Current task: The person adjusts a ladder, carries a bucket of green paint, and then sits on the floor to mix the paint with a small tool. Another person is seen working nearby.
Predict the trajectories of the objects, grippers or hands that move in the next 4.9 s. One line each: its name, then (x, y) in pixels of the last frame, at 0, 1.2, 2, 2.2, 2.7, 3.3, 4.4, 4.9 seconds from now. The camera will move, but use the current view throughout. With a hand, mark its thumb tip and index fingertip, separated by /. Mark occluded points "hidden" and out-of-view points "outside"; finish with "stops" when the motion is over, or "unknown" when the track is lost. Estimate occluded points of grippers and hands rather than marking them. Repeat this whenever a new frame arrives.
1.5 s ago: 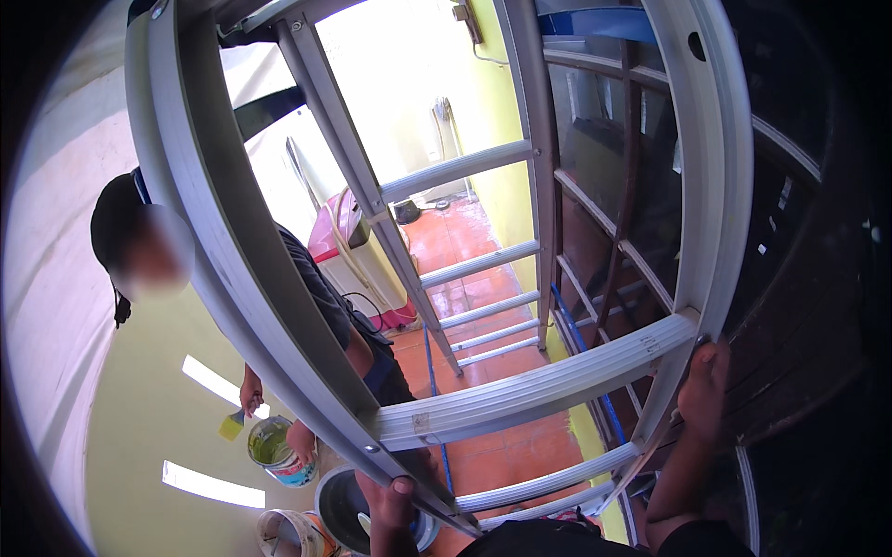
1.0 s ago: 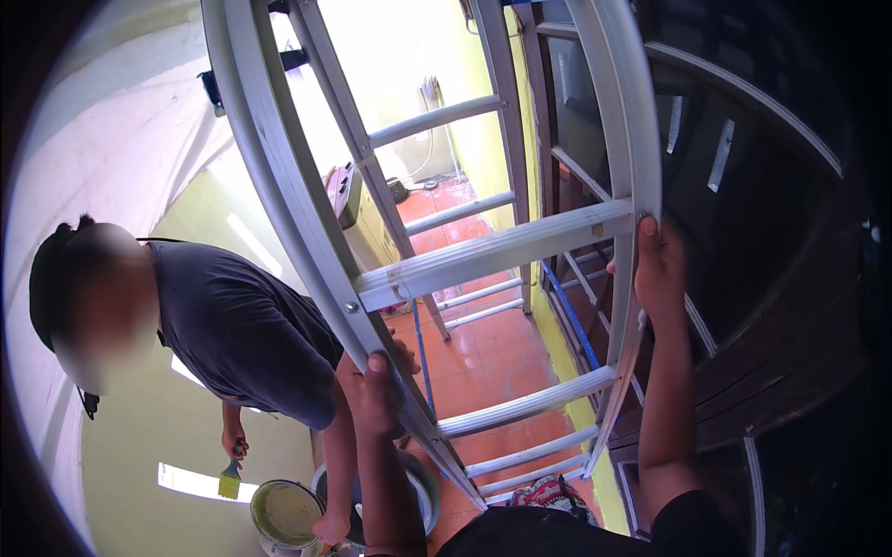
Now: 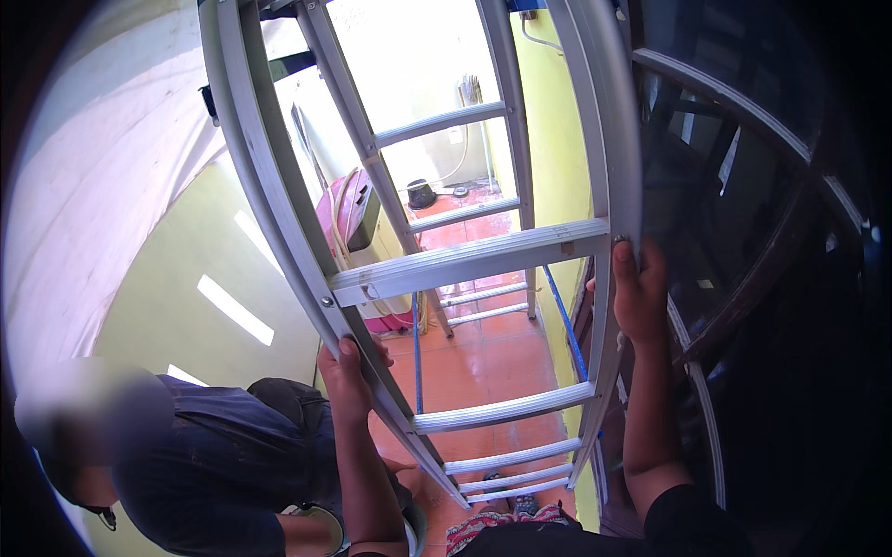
left hand: (342, 344)/(375, 344) (332, 326)/(350, 306) (323, 322)/(353, 303) (322, 321)/(349, 302) (317, 316)/(353, 305) (323, 314)/(358, 301) (323, 301)/(356, 304) (320, 303)/(354, 302)
right hand: (623, 246)/(604, 239) (633, 254)/(604, 233) (644, 236)/(613, 233) (637, 239)/(609, 237) (636, 233)/(612, 231) (630, 234)/(607, 232) (612, 229)/(590, 224) (611, 229)/(590, 222)

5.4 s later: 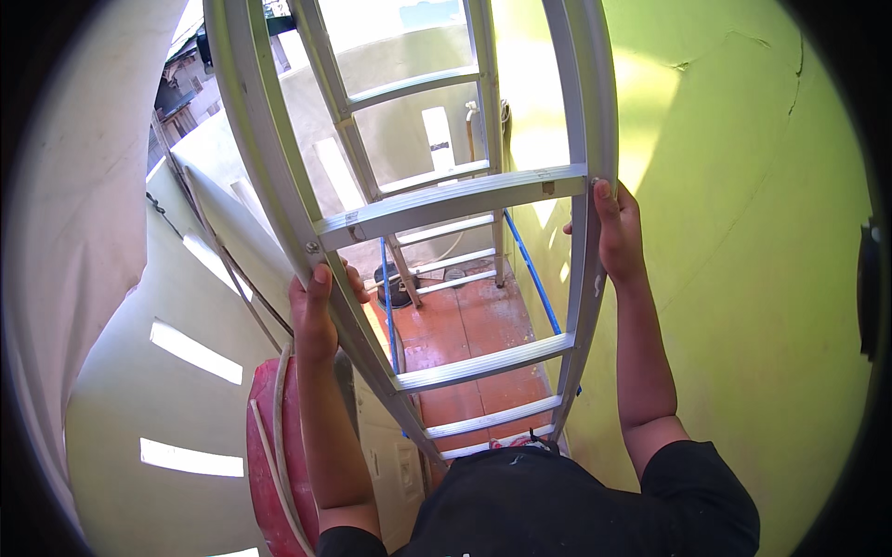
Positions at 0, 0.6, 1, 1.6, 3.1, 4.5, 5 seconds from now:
aluminium stepladder: (450, 202) (457, 199) (443, 156) (451, 190) (445, 224) (444, 244) (440, 238)
left hand: (316, 264)/(344, 266) (328, 257)/(349, 260) (342, 250)/(358, 254) (355, 255)/(367, 253) (314, 264)/(347, 272) (316, 252)/(346, 259) (311, 253)/(343, 264)
right hand: (600, 177)/(574, 175) (597, 184)/(575, 181) (594, 185)/(576, 184) (615, 182)/(590, 186) (595, 175)/(569, 186) (582, 172)/(560, 180) (586, 178)/(563, 187)

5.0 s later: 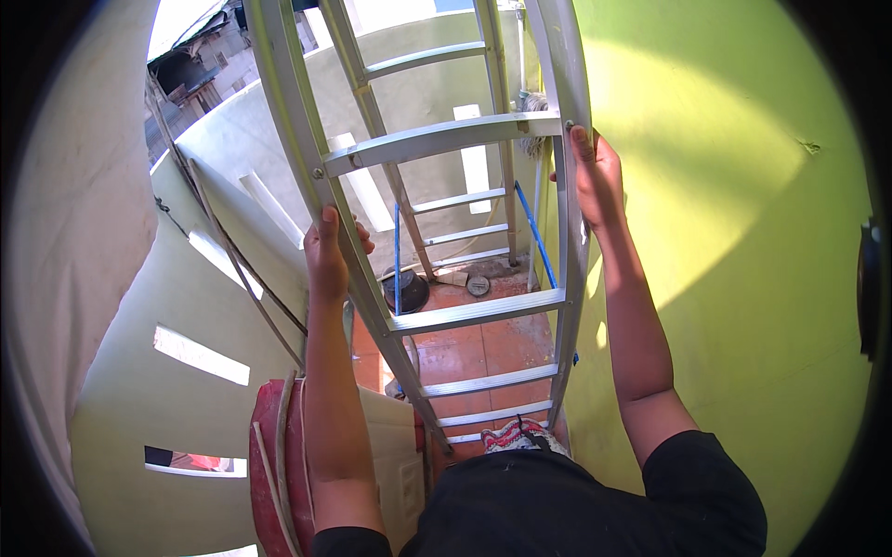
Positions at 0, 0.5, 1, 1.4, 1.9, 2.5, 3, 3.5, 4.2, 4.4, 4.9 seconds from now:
aluminium stepladder: (446, 188) (451, 185) (441, 190) (440, 188) (448, 193) (441, 521) stops
left hand: (322, 207)/(352, 222) (318, 214)/(352, 230) (313, 212)/(345, 233) (319, 210)/(349, 229) (336, 234)/(348, 226) (460, 541)/(458, 528) outside outside outside outside outside
right hand: (578, 126)/(558, 141) (582, 128)/(561, 141) (571, 131)/(555, 134) (574, 130)/(554, 138) (580, 139)/(563, 141) (450, 415)/(439, 384) outside outside outside outside outside

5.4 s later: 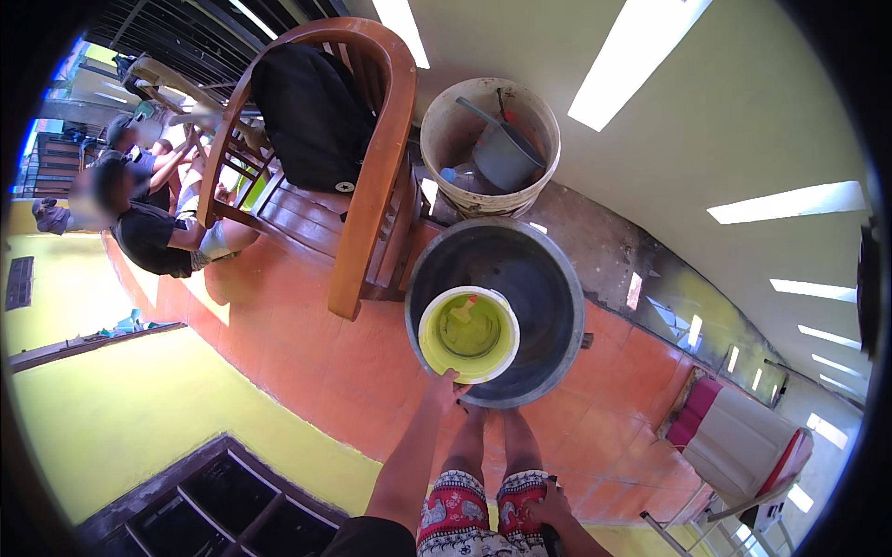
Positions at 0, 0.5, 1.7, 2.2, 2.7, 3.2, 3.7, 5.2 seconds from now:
blue paint bucket with white rim: (468, 336) (442, 454) (230, 475) (186, 456) (139, 401) (114, 308) (125, 250) (198, 204)
paintbrush with red-tipped handle: (463, 311) (427, 441) (235, 478) (177, 440) (142, 410) (106, 312) (119, 258) (189, 209)
left hand: (456, 370)/(455, 361) (424, 482)/(424, 465) (250, 496)/(251, 482) (211, 478)/(215, 469) (159, 422)/(163, 414) (125, 332)/(131, 324) (131, 270)/(139, 264) (212, 199)/(219, 189)
right hand: (524, 503)/(549, 480) (509, 488)/(509, 467) (274, 474)/(276, 470) (223, 463)/(226, 461) (163, 409)/(166, 403) (125, 319)/(132, 312) (135, 271)/(141, 265) (201, 216)/(207, 215)

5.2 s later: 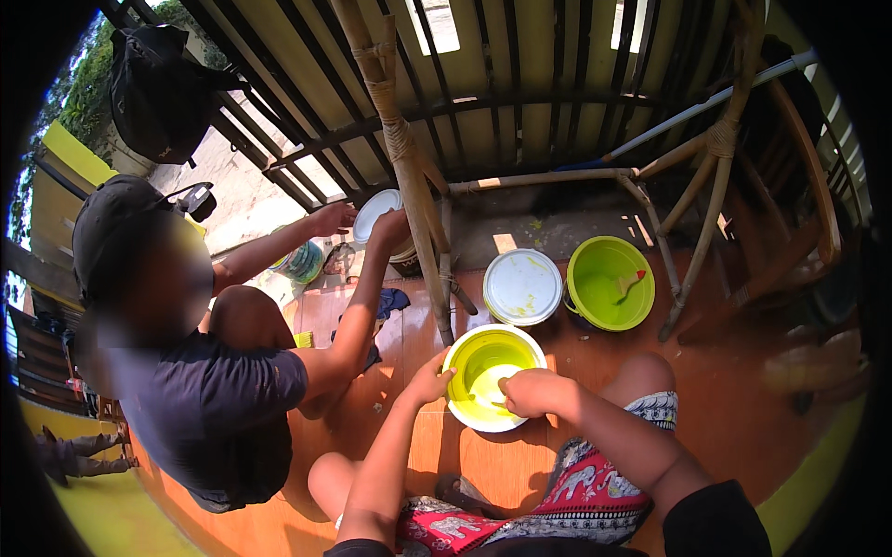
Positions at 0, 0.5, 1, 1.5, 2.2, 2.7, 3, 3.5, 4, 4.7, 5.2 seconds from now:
paintbrush with red-tipped handle: (495, 397) (491, 400) (489, 400) (485, 397) (499, 379) (509, 366) (509, 366) (508, 362) (486, 335) (487, 390) (488, 397)
round white paint lid with green-stained underside: (523, 287) (521, 286) (519, 287) (516, 263) (432, 300) (406, 350) (440, 367) (439, 375) (422, 369) (342, 326) (327, 267)
left hand: (454, 369)/(450, 348) (485, 304)/(473, 302) (485, 300)/(475, 299) (479, 282)/(473, 287) (442, 301)/(488, 317) (403, 313)/(457, 309) (387, 325)/(437, 299) (390, 322)/(407, 317) (361, 411)/(372, 388) (291, 398)/(319, 376) (288, 347)/(312, 324)
right hand: (513, 402)/(511, 395) (518, 404)/(513, 402) (506, 407)/(502, 401) (511, 407)/(506, 406) (518, 391)/(511, 386) (517, 342)/(514, 352) (499, 340)/(479, 350) (498, 344)/(485, 353) (508, 328)/(490, 331) (492, 374)/(485, 368) (502, 398)/(498, 394)

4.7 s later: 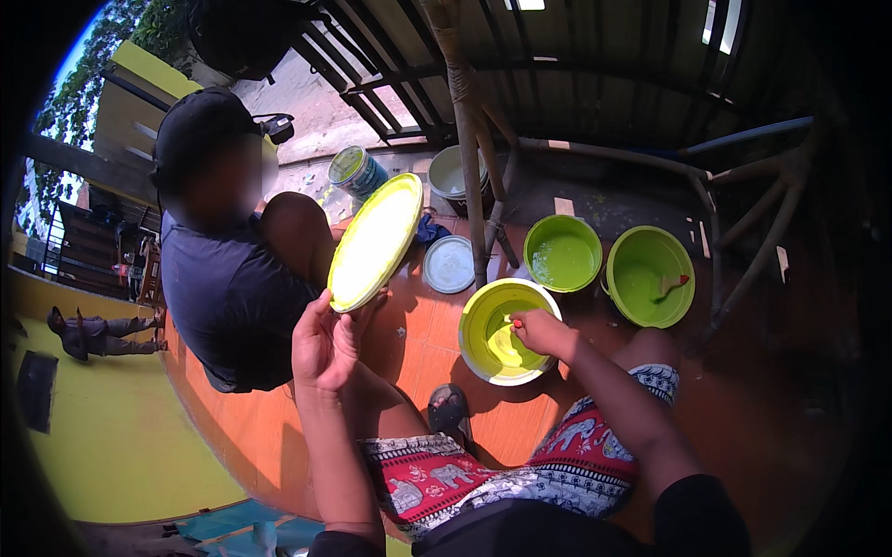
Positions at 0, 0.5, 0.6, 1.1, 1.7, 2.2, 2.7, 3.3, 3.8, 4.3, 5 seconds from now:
paintbrush with red-tipped handle: (505, 340) (507, 350) (507, 348) (511, 345) (509, 335) (533, 308) (529, 327) (589, 246) (570, 256) (577, 247) (504, 354)
round white paint lid with green-stained underside: (375, 242) (377, 193) (384, 194) (428, 216) (401, 338) (433, 342) (449, 325) stops
left hand: (320, 295)/(349, 282) (329, 253)/(353, 237) (331, 251)/(358, 235) (381, 240)/(396, 240) (374, 341)/(371, 339) (413, 355)/(418, 350) (434, 320)/(434, 327) (471, 334)/(462, 320) (480, 319)/(479, 312) (477, 319)/(481, 316) (475, 320)/(480, 324)
right hand: (513, 327)/(510, 319) (519, 354)/(518, 349) (521, 356)/(519, 350) (512, 341)/(514, 340) (519, 326)/(529, 329) (539, 283)/(546, 295) (535, 314)/(540, 321) (595, 242)/(595, 245) (566, 252)/(572, 254) (584, 240)/(584, 244) (512, 357)/(511, 350)

